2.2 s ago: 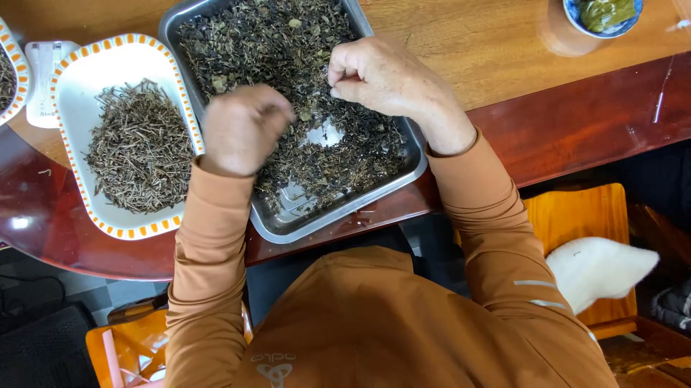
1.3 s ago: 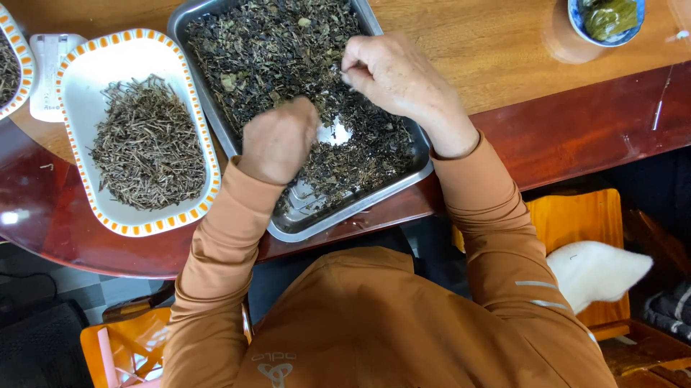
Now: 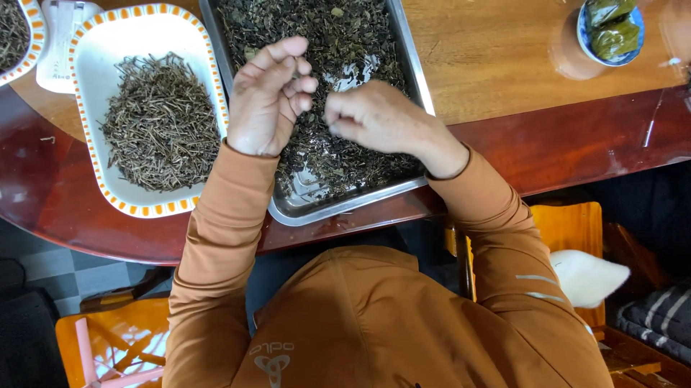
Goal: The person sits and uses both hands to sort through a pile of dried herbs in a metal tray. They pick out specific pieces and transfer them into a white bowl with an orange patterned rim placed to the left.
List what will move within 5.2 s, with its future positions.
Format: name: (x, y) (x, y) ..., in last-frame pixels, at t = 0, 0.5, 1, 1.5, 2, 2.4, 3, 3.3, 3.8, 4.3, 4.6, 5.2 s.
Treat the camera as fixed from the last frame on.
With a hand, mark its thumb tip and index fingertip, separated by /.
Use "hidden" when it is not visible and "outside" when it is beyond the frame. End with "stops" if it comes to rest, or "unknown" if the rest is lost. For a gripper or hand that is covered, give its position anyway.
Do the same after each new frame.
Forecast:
pile of dark dried herbs: (318, 73) (318, 73) (318, 73) (318, 73) (316, 86) (316, 78) (314, 60) (317, 62) (311, 46) (314, 53) stops
left hand: (293, 59)/(303, 42) (286, 53)/(297, 39) (298, 59)/(305, 45) (282, 170)/(259, 158) (308, 155)/(308, 151) (301, 196)/(296, 189) (301, 104)/(290, 113) (334, 193)/(326, 189) (298, 100)/(291, 87) (361, 112)/(351, 120) (355, 104)/(347, 106) (337, 110)/(334, 103)
right hand: (331, 121)/(334, 126) (340, 143)/(332, 137) (333, 116)/(339, 120) (379, 149)/(384, 159) (342, 169)/(339, 171) (395, 155)/(393, 162) (337, 100)/(343, 102) (385, 179)/(383, 181) (339, 51)/(335, 57) (361, 31)/(352, 33) (370, 24)/(365, 19) (381, 119)/(394, 115)

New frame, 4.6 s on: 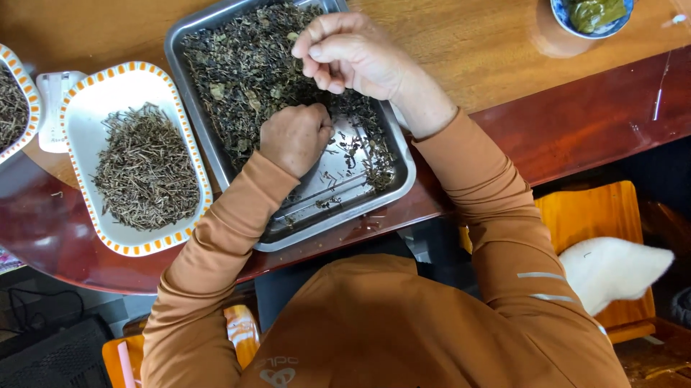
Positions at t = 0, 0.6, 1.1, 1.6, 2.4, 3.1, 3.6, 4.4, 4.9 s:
left hand: (327, 123)/(320, 126) (298, 137)/(293, 131) (327, 159)/(326, 158) (331, 154)/(326, 153) (270, 161)/(262, 152) (345, 151)/(346, 142) (333, 148)/(338, 143) (255, 166)/(251, 143) (248, 162)/(251, 145)
right hand: (309, 54)/(299, 52) (345, 138)/(356, 132) (350, 129)/(354, 136) (320, 106)/(328, 93) (350, 140)/(356, 142) (331, 109)/(333, 113) (346, 127)/(354, 130) (331, 144)/(334, 150) (330, 154)/(345, 155)

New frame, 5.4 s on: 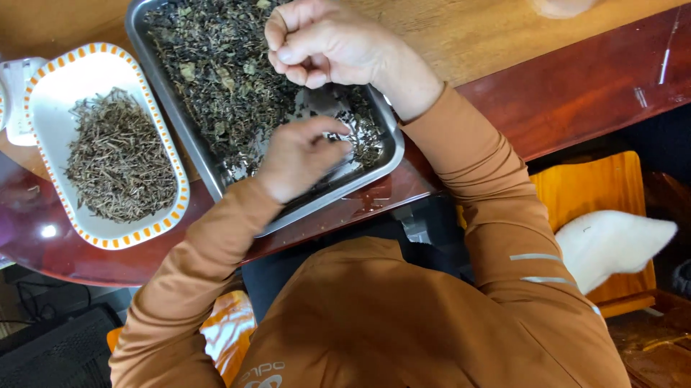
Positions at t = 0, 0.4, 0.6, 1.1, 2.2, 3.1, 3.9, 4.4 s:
left hand: (352, 148)/(352, 134) (364, 135)/(355, 128) (283, 93)/(303, 86) (288, 117)/(296, 114) (311, 138)/(316, 147) (292, 144)/(291, 147) (266, 142)/(265, 149) (238, 151)/(234, 130)
right hand: (280, 63)/(279, 49) (290, 40)/(281, 32) (307, 41)/(291, 40) (357, 65)/(356, 95) (324, 63)/(330, 75) (342, 74)/(337, 92) (310, 112)/(326, 123) (284, 130)/(279, 134)

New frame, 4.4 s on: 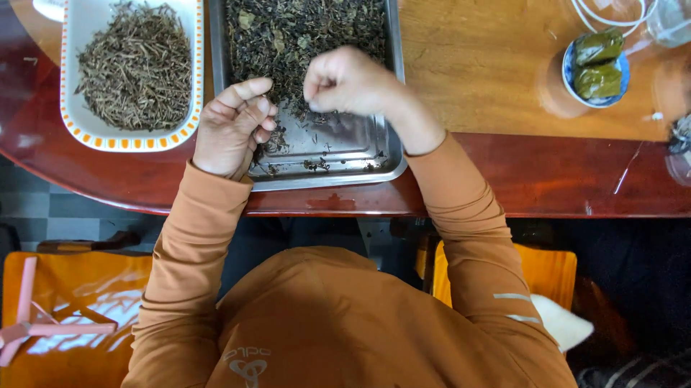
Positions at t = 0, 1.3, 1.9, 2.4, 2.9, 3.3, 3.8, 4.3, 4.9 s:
white bowl with orange patterned rim: (132, 54) (132, 54) (132, 54) (132, 54) (132, 54) (132, 54) (132, 54) (139, 51) (132, 83)
rectangular metal tray: (308, 59) (308, 59) (308, 59) (308, 59) (308, 59) (308, 59) (308, 59) (305, 76) (300, 85)
left hand: (266, 103)/(269, 84) (287, 111)/(287, 105) (261, 109)/(273, 108) (265, 112)/(268, 104) (265, 113)/(268, 108) (279, 165)/(278, 153) (190, 137)/(179, 132) (184, 149)/(173, 131) (178, 178)/(168, 163)
right hand: (314, 103)/(310, 104) (329, 117)/(341, 125) (299, 109)/(300, 119) (298, 115)/(297, 129) (301, 142)/(314, 153) (296, 83)/(308, 91) (305, 138)/(291, 143) (291, 173)/(286, 185) (285, 175)/(279, 189)

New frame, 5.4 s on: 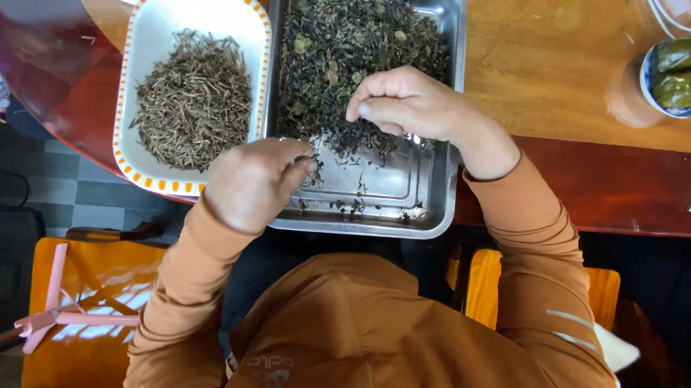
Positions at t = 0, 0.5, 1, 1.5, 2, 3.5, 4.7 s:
left hand: (310, 163)/(310, 158) (333, 135)/(322, 140) (308, 162)/(315, 157) (319, 170)/(310, 171) (323, 149)/(313, 158) (358, 137)/(357, 139) (395, 160)/(388, 146)
right hand: (361, 110)/(351, 122) (376, 110)/(369, 116) (348, 148)/(345, 148) (392, 92)/(394, 97) (386, 85)/(386, 90) (420, 158)/(435, 157) (400, 93)/(406, 87)

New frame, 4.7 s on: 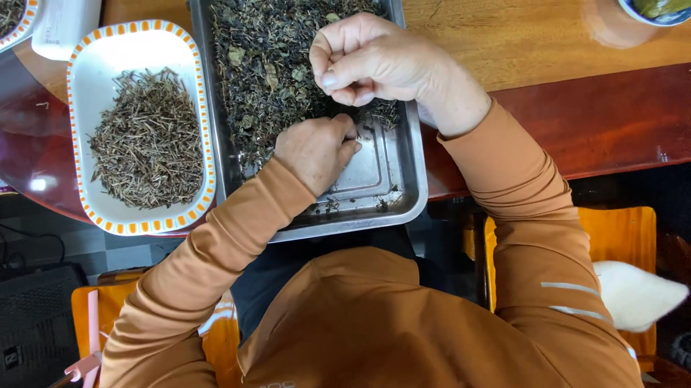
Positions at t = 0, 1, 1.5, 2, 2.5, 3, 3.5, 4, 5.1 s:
left hand: (359, 148)/(348, 135) (306, 146)/(306, 154) (241, 136)/(244, 139) (265, 141)/(275, 125) (255, 143)/(264, 122) (257, 145)/(266, 123) (260, 142)/(266, 127) (267, 144)/(272, 131) (297, 147)/(296, 150)
right hand: (323, 83)/(324, 76) (389, 115)/(390, 117) (311, 120)/(308, 120) (329, 108)/(325, 113) (383, 120)/(387, 134) (383, 112)/(384, 136) (370, 123)/(380, 135) (360, 129)/(384, 139) (329, 92)/(312, 95)

